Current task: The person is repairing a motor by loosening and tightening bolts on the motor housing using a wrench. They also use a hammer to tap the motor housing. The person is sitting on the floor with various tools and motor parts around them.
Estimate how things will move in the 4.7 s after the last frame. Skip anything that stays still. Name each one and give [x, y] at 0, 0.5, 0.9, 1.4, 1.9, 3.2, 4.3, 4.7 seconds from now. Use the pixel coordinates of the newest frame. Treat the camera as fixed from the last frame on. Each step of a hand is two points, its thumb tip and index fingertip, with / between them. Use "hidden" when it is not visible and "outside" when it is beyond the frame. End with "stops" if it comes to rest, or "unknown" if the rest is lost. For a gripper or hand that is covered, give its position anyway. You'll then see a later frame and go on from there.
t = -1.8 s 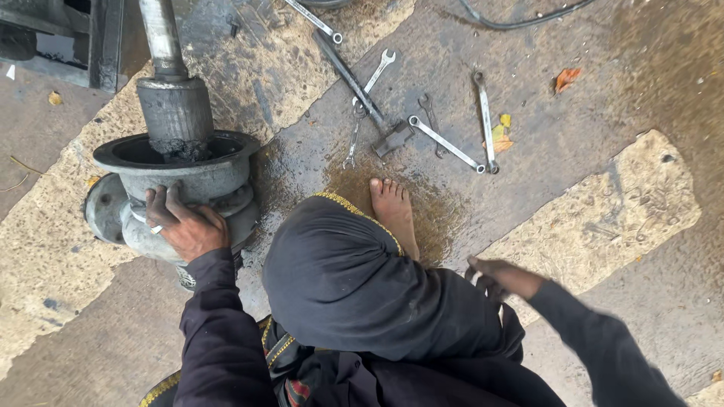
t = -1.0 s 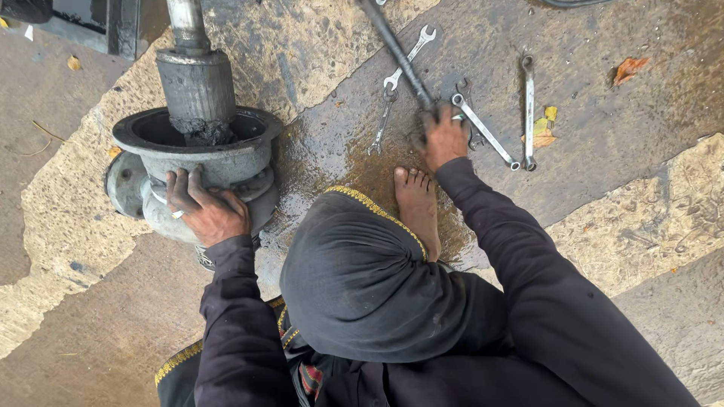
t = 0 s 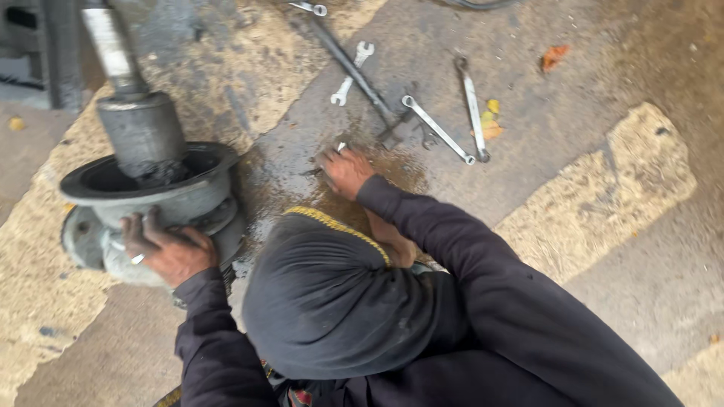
tarnished steel open-ended wrench: [326, 162] [459, 190] [480, 128] [285, 125] [260, 103] [406, 8] stops
dark open-ended wrench: [421, 119] [421, 119] hidden hidden hidden [425, 111] [440, 102] [373, 56]
left hand: [176, 233]/[150, 210] [174, 233]/[149, 212] [180, 229]/[153, 206] [193, 212]/[149, 191] [202, 211]/[160, 189] [187, 228]/[159, 204] [188, 228]/[158, 204] [197, 218]/[155, 194]
right hand: [325, 175]/[315, 155] [453, 180]/[457, 177] [508, 133]/[523, 108] [281, 158]/[254, 114] [233, 97]/[222, 64] [422, 140]/[436, 115] [435, 141]/[430, 137] [364, 117]/[359, 102]

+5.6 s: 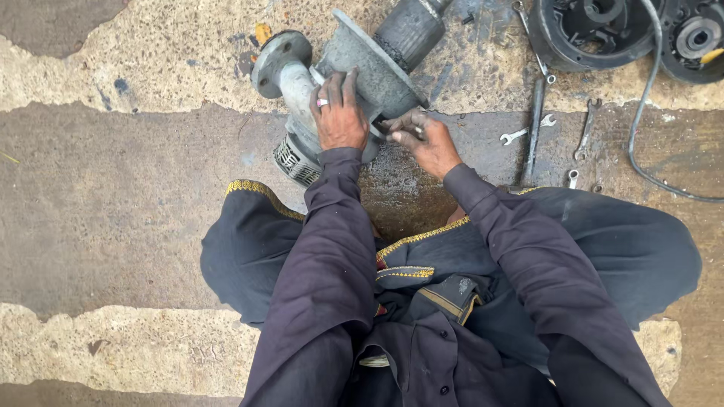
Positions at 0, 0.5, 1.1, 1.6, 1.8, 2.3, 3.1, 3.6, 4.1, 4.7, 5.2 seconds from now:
dark open-ended wrench: [398, 128] [404, 124] [398, 139] [407, 128] [415, 119] [396, 118] [393, 137] [395, 130] [402, 145] hidden hidden
left hand: [354, 103]/[352, 63] [360, 101]/[357, 67] [362, 101]/[359, 67] [361, 103]/[359, 67] [364, 102]/[362, 68] [366, 104]/[365, 70] [376, 112]/[384, 85] [380, 157]/[395, 113] [386, 149]/[400, 117] [385, 146]/[378, 129] [380, 142]/[368, 130]
right hand: [395, 135]/[393, 130] [397, 127]/[404, 124] [411, 150]/[408, 135] [403, 130]/[401, 122] [405, 115]/[400, 108] [393, 121]/[391, 114] [399, 135]/[394, 124] [401, 135]/[398, 122] [389, 149]/[387, 136] [620, 198]/[639, 199] [563, 215]/[591, 213]

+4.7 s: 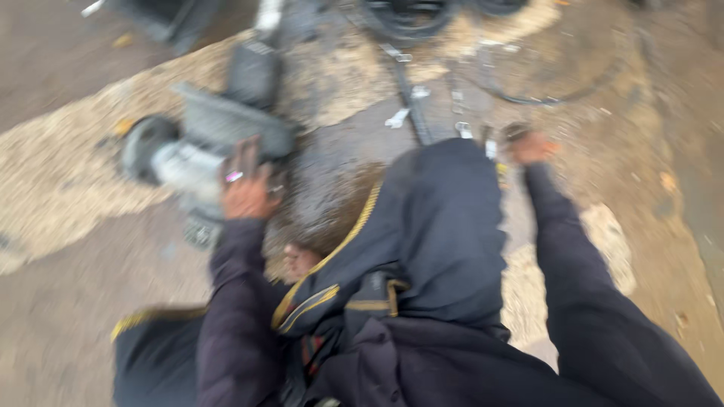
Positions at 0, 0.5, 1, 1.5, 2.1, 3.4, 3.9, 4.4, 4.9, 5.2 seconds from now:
dark metal-handled hammer: [414, 113] [414, 113] [407, 94] [452, 131] [354, 120] [327, 173] [332, 183] [335, 185] [345, 197] [338, 178]
left hand: [282, 179]/[267, 168] [276, 178]/[259, 172] [277, 171]/[264, 166] [276, 168]/[269, 156] [278, 160]/[278, 131] [295, 160]/[293, 145] [282, 155]/[287, 129] [296, 162]/[289, 126] [288, 161]/[293, 127] [292, 160]/[297, 128]
right hand: [498, 131]/[513, 126] [464, 166]/[486, 153] [405, 125]/[395, 111] [455, 125]/[465, 117] [412, 157]/[405, 145] [380, 228]/[364, 197] [380, 236]/[367, 199] [379, 238]/[367, 202] [383, 245]/[370, 206] [393, 244]/[379, 207]

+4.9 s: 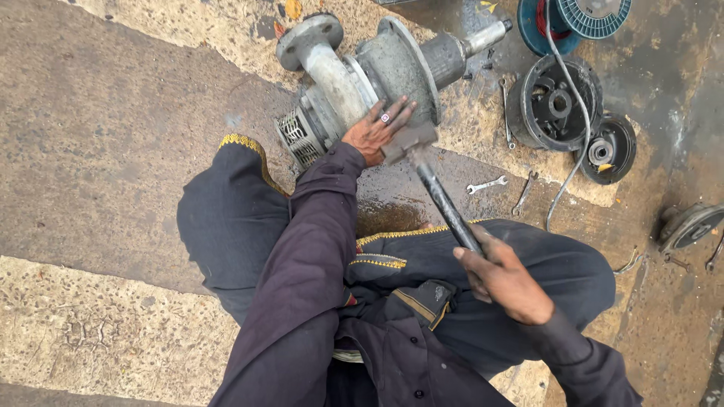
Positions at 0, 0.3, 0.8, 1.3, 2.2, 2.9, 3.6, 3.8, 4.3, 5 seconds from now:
dark metal-handled hammer: [441, 200] [452, 182] [440, 199] [456, 184] [465, 177] [443, 218] [483, 217] [438, 234] [444, 237] [564, 286]
left hand: [394, 141]/[422, 122] [392, 143]/[417, 125] [395, 143]/[423, 122] [392, 145]/[411, 125] [390, 143]/[408, 124] [391, 143]/[403, 126] [366, 86]/[358, 60] [360, 86]/[357, 60] [357, 83]/[357, 57] [354, 91]/[357, 66]
right hand: [457, 255]/[455, 221] [469, 260]/[464, 227] [455, 263]/[451, 235] [464, 251]/[465, 251] [477, 260]/[482, 264] [458, 271]/[465, 282] [491, 291]/[496, 300] [448, 281]/[455, 294] [453, 279]/[462, 294] [536, 308]/[531, 312]

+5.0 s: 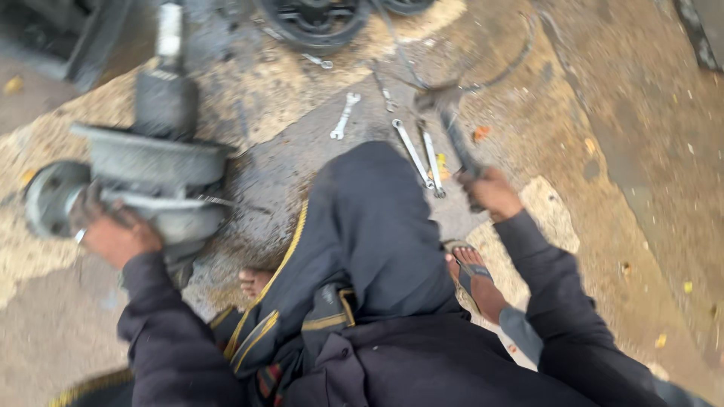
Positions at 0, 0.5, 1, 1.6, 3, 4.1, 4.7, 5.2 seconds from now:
dark metal-handled hammer: [457, 140] [415, 207] [381, 130] stops
dark open-ended wrench: [204, 201] [204, 201] [204, 201] [225, 203] [224, 192] [217, 194] [218, 187] [220, 176]
right hand: [457, 178]/[458, 183] [411, 229]/[414, 228] [452, 166]/[453, 151] [234, 225]/[238, 198] [250, 202]/[254, 195] [232, 200]/[232, 191] [230, 195]/[233, 190] [220, 177]/[231, 167]

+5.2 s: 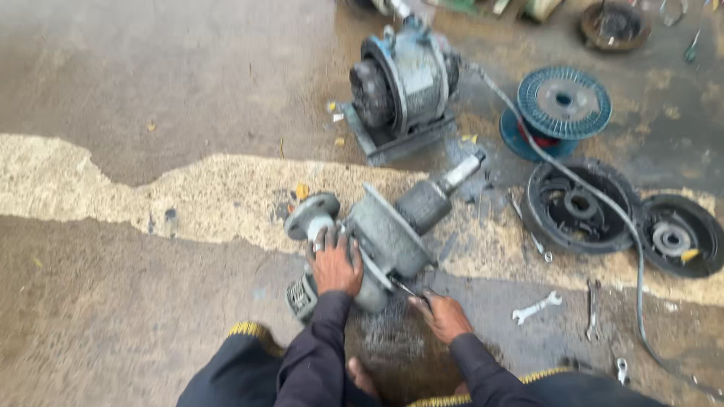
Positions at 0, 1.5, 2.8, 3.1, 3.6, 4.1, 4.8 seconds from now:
right hand: [412, 295]/[421, 292] [403, 279]/[407, 283] [431, 303]/[440, 307] [416, 287]/[423, 288] [415, 316]/[420, 311] [416, 310]/[422, 301] [433, 307]/[442, 304]

